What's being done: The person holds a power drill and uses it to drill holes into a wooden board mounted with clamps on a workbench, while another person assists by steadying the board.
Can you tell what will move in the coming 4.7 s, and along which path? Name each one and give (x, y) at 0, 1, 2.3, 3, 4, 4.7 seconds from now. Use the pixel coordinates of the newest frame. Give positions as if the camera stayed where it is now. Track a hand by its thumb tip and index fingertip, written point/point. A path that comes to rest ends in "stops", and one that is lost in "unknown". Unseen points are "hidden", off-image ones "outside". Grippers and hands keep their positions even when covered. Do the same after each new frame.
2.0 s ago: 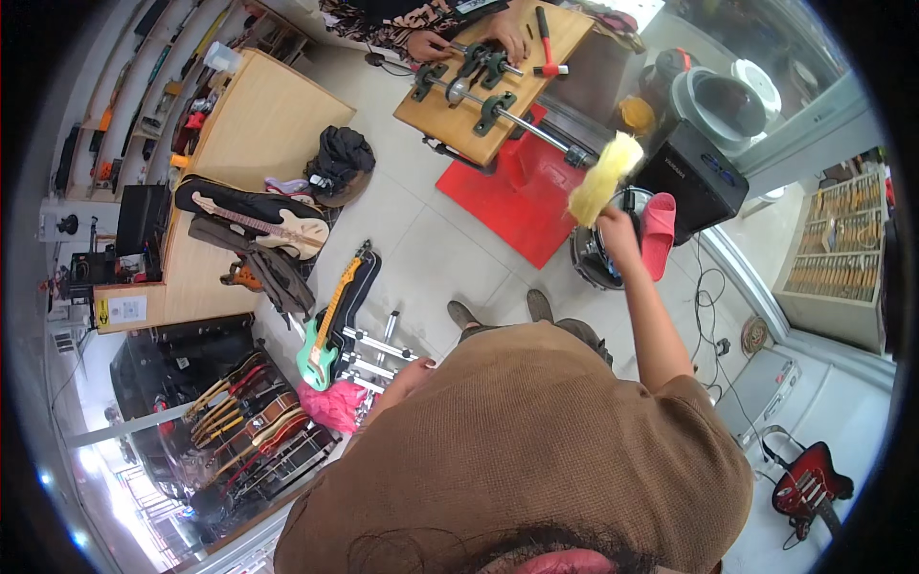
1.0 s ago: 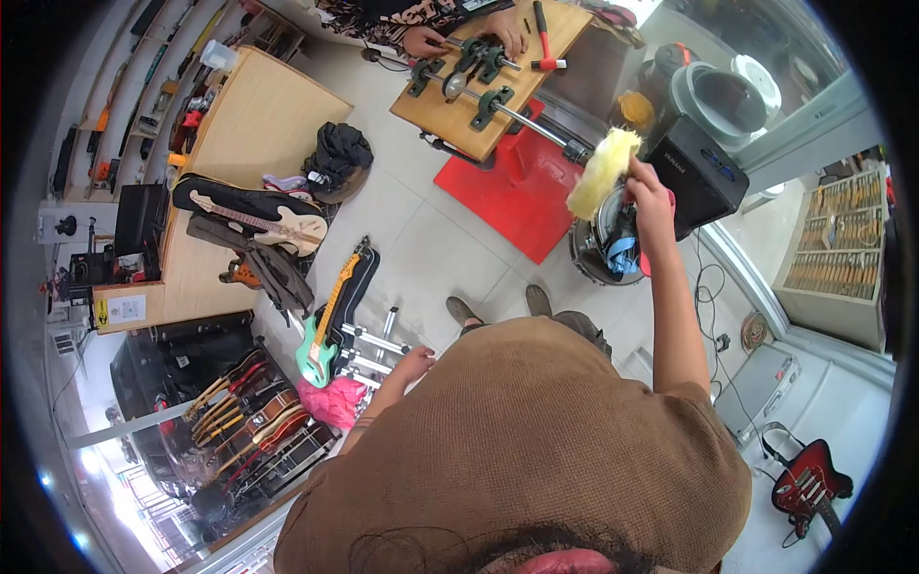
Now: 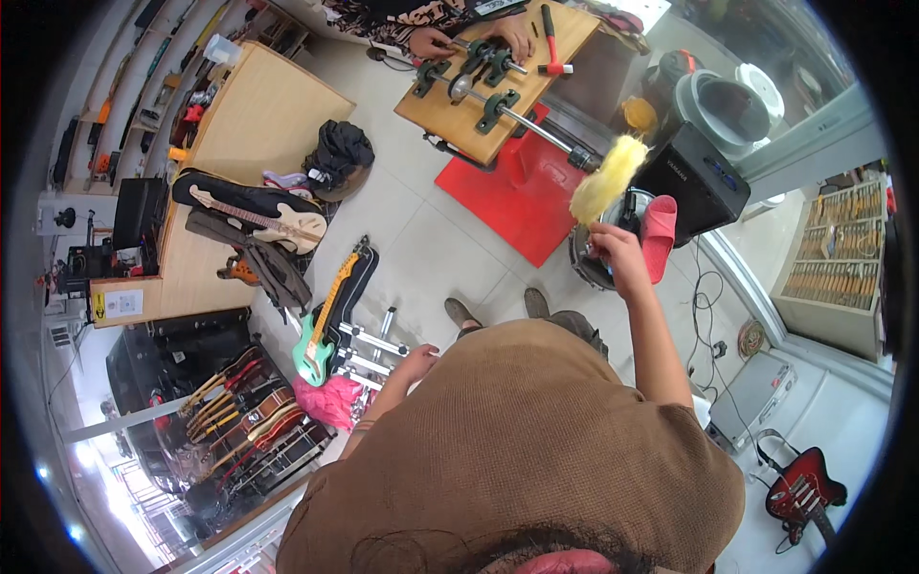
right hand: (598, 236)/(586, 227) (638, 184)/(629, 161) (604, 211)/(599, 209) (612, 192)/(604, 189) (619, 208)/(618, 175) (638, 197)/(632, 176)

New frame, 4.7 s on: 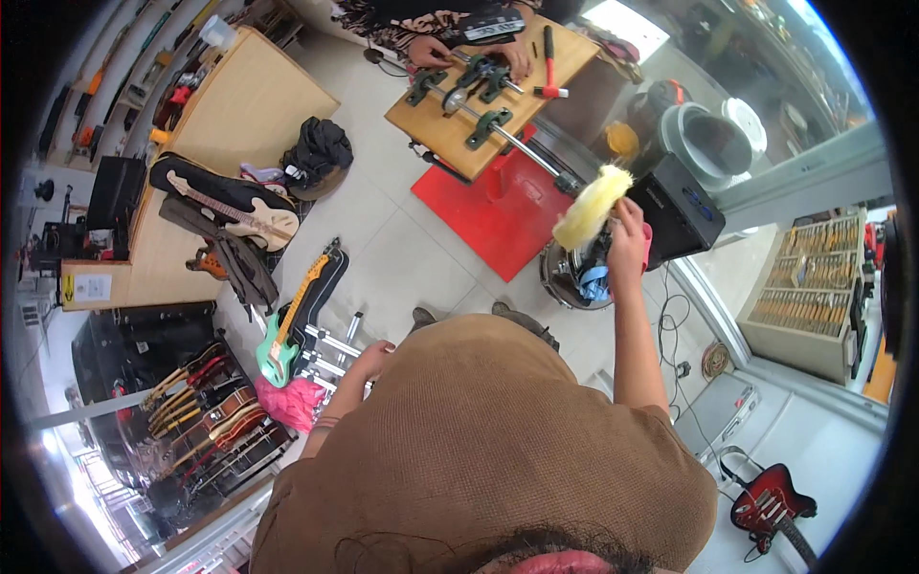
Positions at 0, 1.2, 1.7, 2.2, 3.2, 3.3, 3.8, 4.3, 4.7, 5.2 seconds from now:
yellow buffing wheel: (592, 207) (614, 233) (607, 224) (601, 208) stops
left hand: (398, 354)/(394, 347) (350, 236)/(353, 233) (372, 195)/(377, 193) (372, 168)/(377, 168) (359, 175)/(363, 175) (361, 173)/(365, 173) stops
right hand: (617, 222)/(613, 202) (671, 214)/(674, 200) (653, 182)/(652, 171) (552, 156)/(555, 145) (536, 122)/(539, 128) (537, 123)/(540, 129) (537, 127)/(540, 131) (536, 123)/(538, 128) (536, 121)/(538, 124) (535, 117)/(540, 121)

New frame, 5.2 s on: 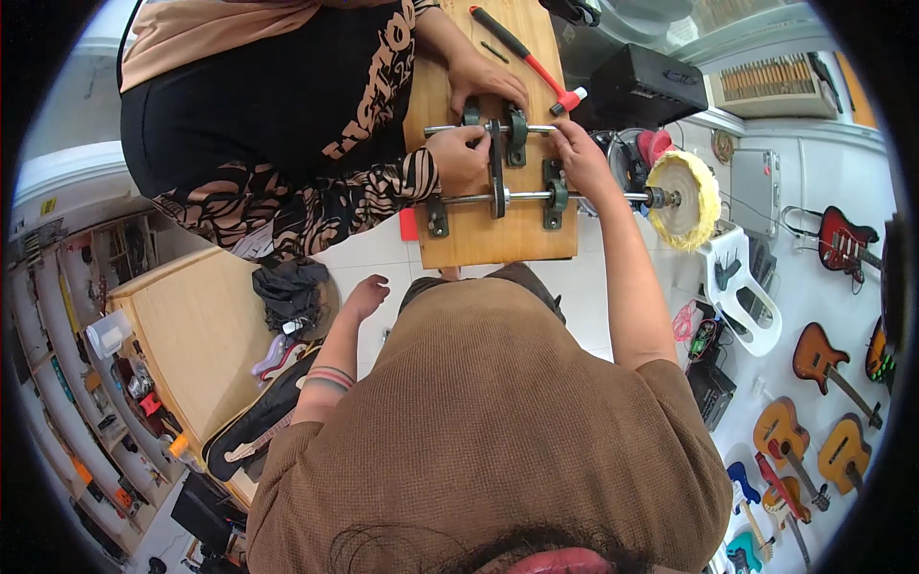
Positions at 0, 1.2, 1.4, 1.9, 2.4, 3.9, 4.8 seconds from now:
left hand: (388, 291)/(387, 283) (396, 299)/(394, 290) (395, 302)/(392, 293) (396, 300)/(393, 291) (398, 302)/(395, 294) (410, 304)/(406, 295) (408, 301)/(405, 292)
right hand: (554, 132)/(551, 127) (547, 132)/(547, 126) (545, 130)/(545, 125) (546, 131)/(547, 125) (548, 130)/(548, 125) (737, 163)/(700, 165) (738, 168)/(701, 169)

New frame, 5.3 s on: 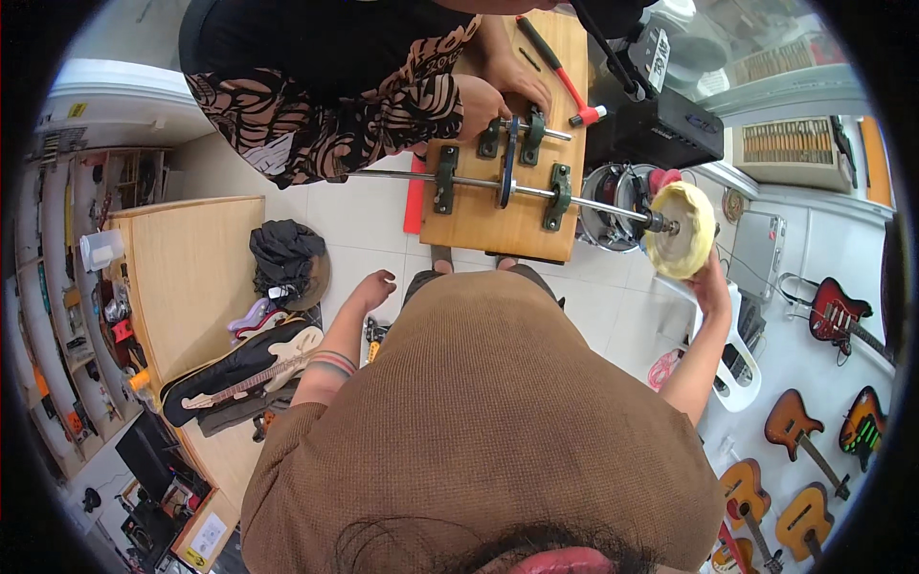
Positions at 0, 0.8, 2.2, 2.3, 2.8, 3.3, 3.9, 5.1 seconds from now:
right hand: (710, 241)/(686, 244) (705, 242)/(683, 245) (711, 221)/(681, 225) (706, 239)/(677, 243) (726, 206)/(695, 207) (733, 247)/(700, 254) (696, 246)/(674, 246) (741, 242)/(708, 232)

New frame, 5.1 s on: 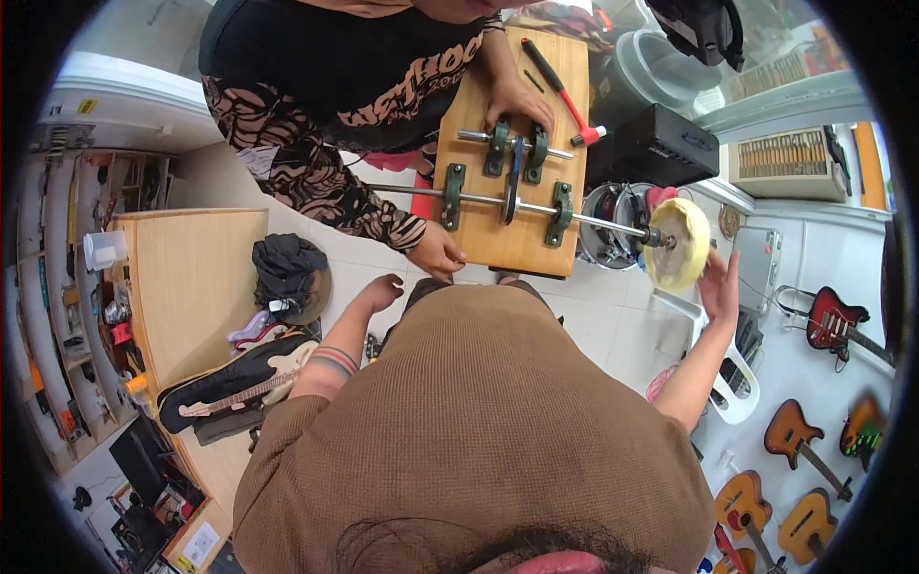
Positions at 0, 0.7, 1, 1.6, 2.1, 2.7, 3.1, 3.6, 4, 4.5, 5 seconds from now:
left hand: (400, 292)/(400, 282) (401, 295)/(400, 287) (395, 301)/(395, 290) (513, 214)/(508, 179) (490, 157)/(498, 142) (500, 151)/(491, 153) (495, 156)/(496, 147) (494, 161)/(498, 144) (493, 153)/(496, 144) (488, 133)/(494, 117) (495, 128)/(497, 120)
right hand: (734, 253)/(702, 244) (727, 269)/(699, 261) (724, 226)/(693, 221) (712, 231)/(682, 222) (715, 227)/(687, 221) (720, 229)/(692, 224) (719, 230)/(691, 223) (721, 231)/(694, 223) (719, 219)/(707, 219) (570, 166)/(580, 159) (572, 164)/(581, 159)

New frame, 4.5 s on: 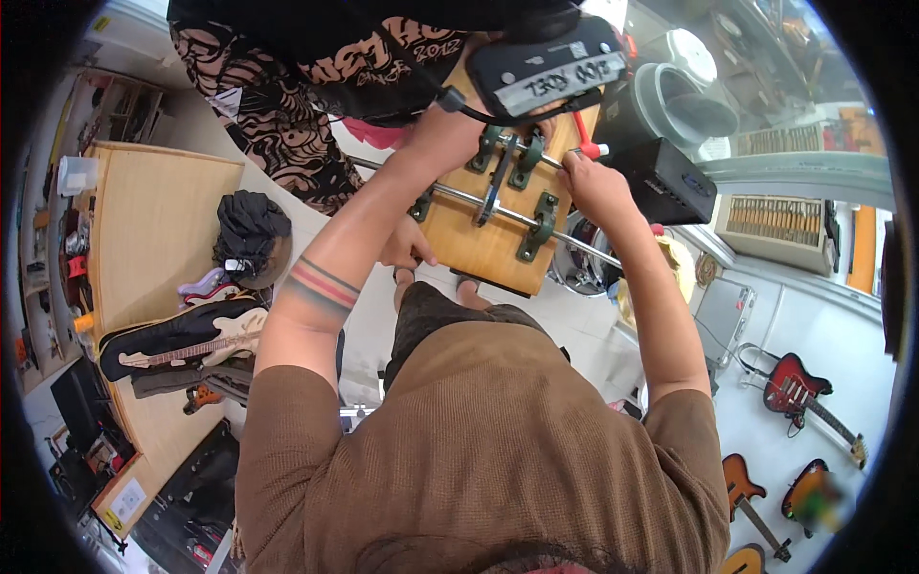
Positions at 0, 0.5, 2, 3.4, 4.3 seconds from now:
yellow buffing wheel: (672, 273) (672, 273) (672, 273) (672, 273) (651, 278)
left hand: (482, 126)/(493, 111) (491, 121)/(495, 113) (473, 140)/(487, 132) (409, 346)/(406, 334) (430, 310)/(432, 297)
right hand: (561, 179)/(573, 175) (563, 177)/(574, 175) (567, 192)/(572, 171) (560, 343)/(558, 330) (685, 278)/(677, 260)

